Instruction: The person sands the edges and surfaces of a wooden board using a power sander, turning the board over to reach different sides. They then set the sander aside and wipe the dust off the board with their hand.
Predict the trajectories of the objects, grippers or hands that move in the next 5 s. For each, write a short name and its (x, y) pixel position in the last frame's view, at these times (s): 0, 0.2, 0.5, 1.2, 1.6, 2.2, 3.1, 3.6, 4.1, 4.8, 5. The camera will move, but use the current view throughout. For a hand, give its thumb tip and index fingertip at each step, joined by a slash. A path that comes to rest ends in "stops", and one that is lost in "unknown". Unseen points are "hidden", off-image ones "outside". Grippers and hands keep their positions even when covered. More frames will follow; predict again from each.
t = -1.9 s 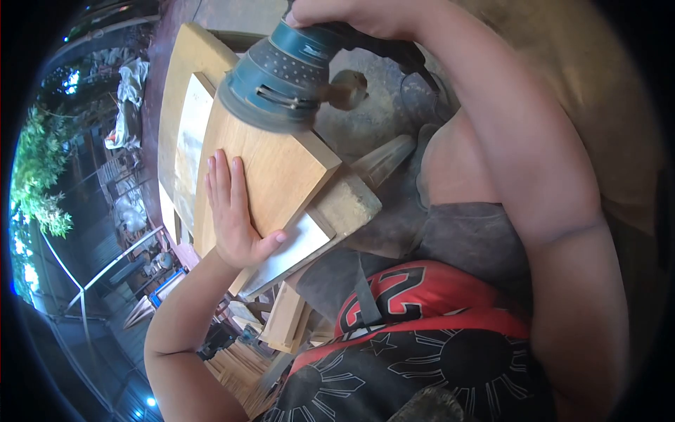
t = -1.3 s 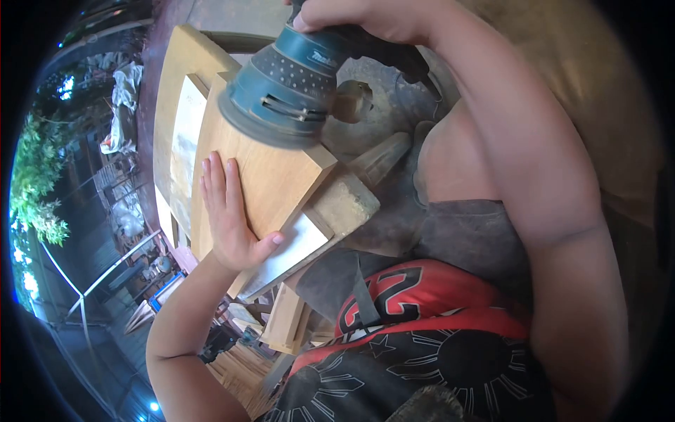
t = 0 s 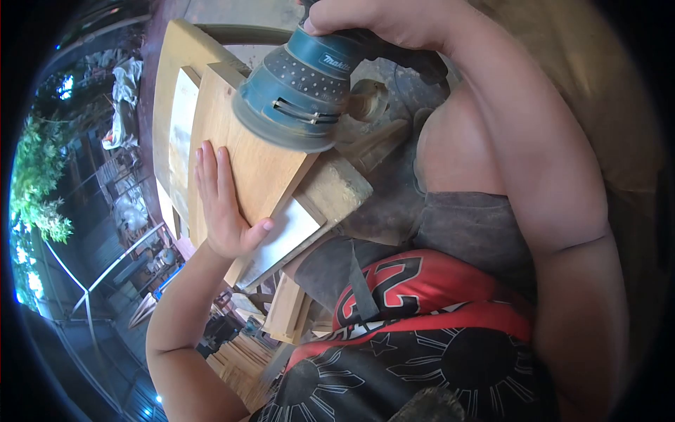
teal orbital power sander: (301, 87) (304, 87) (306, 85) (300, 89) (282, 94) (214, 41) hidden hidden (249, 58) (245, 65) (249, 66)
light brown wooden board: hidden hidden (239, 185) (234, 186) (231, 187) (226, 169) hidden hidden hidden (231, 177) (230, 177)
right hand: (308, 12)/(319, 4) (323, 13)/(329, 11) (310, 15)/(325, 13) (311, 21)/(324, 15) (301, 20)/outside outside unknown

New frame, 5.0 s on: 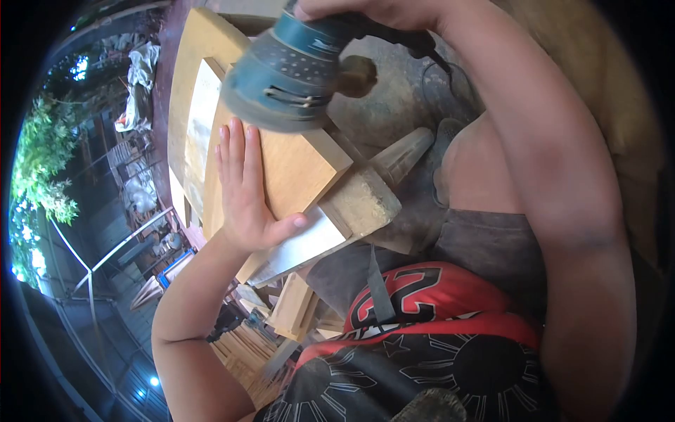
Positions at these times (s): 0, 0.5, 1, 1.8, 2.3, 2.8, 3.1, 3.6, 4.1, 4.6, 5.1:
teal orbital power sander: (290, 72) (300, 75) (306, 91) (314, 102) (321, 96) (312, 104) (321, 51) (345, 18) (334, 26) (347, 20) (341, 9)
light brown wooden board: (257, 185) (256, 185) (257, 187) (257, 191) (258, 189) (254, 195) (254, 182) (240, 182) (204, 179) (232, 212) (281, 258)
right hand: (312, 1)/outside (310, 5)/outside (323, 12)/outside (334, 30)/(338, 8) (334, 28)/(332, 3) (337, 21)/(331, 10) outside outside outside outside outside

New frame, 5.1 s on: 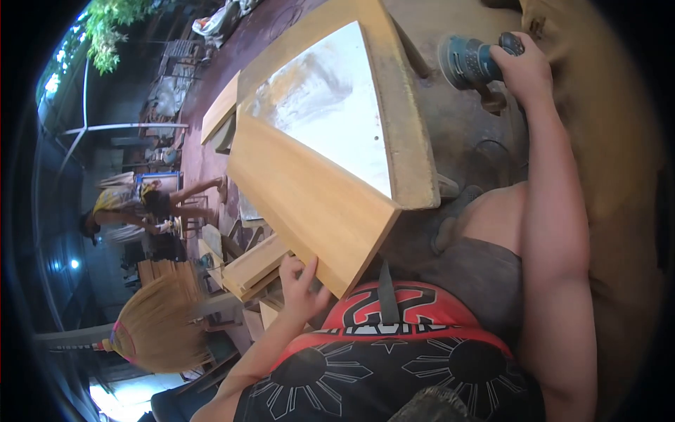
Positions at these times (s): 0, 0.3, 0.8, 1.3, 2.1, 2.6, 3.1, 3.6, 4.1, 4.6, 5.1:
teal orbital power sander: (475, 61) (476, 61) (464, 55) (468, 59) (461, 40) (456, 40) (469, 39) (474, 40) (457, 33) (452, 40) (459, 69)
light brown wooden board: (304, 200) (320, 138) (305, 113) (342, 97) (360, 89) (366, 91) (322, 107) (321, 109) (363, 81) (356, 84) (355, 88)
left hand: (330, 282)/(315, 258) (349, 196)/(341, 166) (244, 134)/(231, 150) (321, 72)/(310, 57) (392, 19)/(383, 34) (396, 21)/(386, 37) (387, 20)/(378, 40) (384, 24)/(381, 40) (389, 11)/(382, 28) stops
right hand: (495, 48)/(509, 37) (500, 46)/(512, 37) (497, 43)/(501, 33) (500, 47)/(496, 35) (490, 24)/(487, 19) (487, 22)/(486, 19) (494, 22)/(488, 11) (498, 27)/(491, 15) (480, 15)/(480, 11) (480, 22)/(483, 18) (495, 52)/(494, 40)

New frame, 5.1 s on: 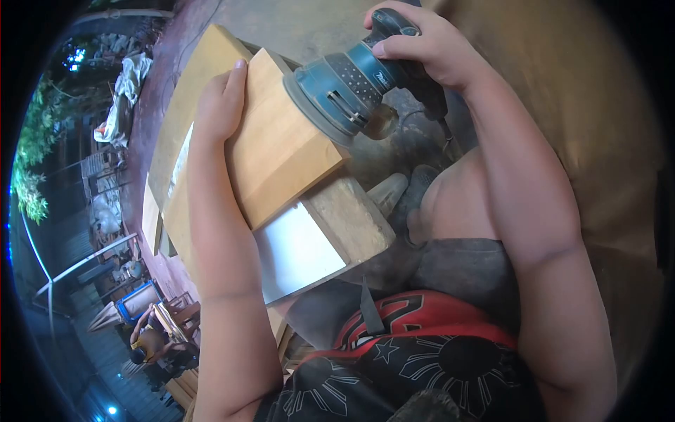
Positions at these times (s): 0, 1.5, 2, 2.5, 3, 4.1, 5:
teal orbital power sander: (345, 88) (359, 109) (363, 110) (346, 113) (349, 111) hidden (318, 48)
right hand: (378, 46)/(371, 27) (397, 62)/(390, 35) (396, 61)/(393, 38) (395, 64)/(390, 37) (396, 74)/(387, 38) unknown

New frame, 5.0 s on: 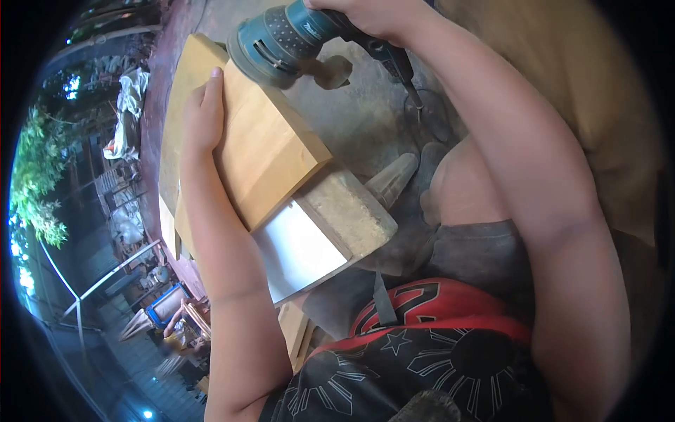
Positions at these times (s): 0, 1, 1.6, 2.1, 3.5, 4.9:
teal orbital power sander: (281, 42) (290, 67) (285, 66) (305, 89) (324, 105) (314, 104)
right hand: outside (325, 7)/(337, 5) (323, 8)/(335, 4) (335, 21)/(347, 15) (363, 47)/(361, 31) (356, 37)/(357, 26)

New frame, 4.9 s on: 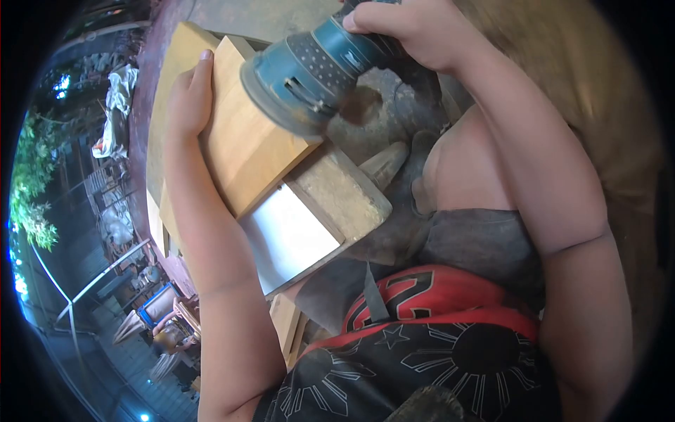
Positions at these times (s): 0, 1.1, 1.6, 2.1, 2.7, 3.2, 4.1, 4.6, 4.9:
teal orbital power sander: (306, 76) (280, 52) (298, 73) (305, 80) (257, 17) (260, 32) (276, 43) (282, 51) (290, 61)
right hand: (350, 9)/(351, 2) outside (342, 2)/outside (346, 10)/(341, 2) outside outside outside outside (313, 1)/outside

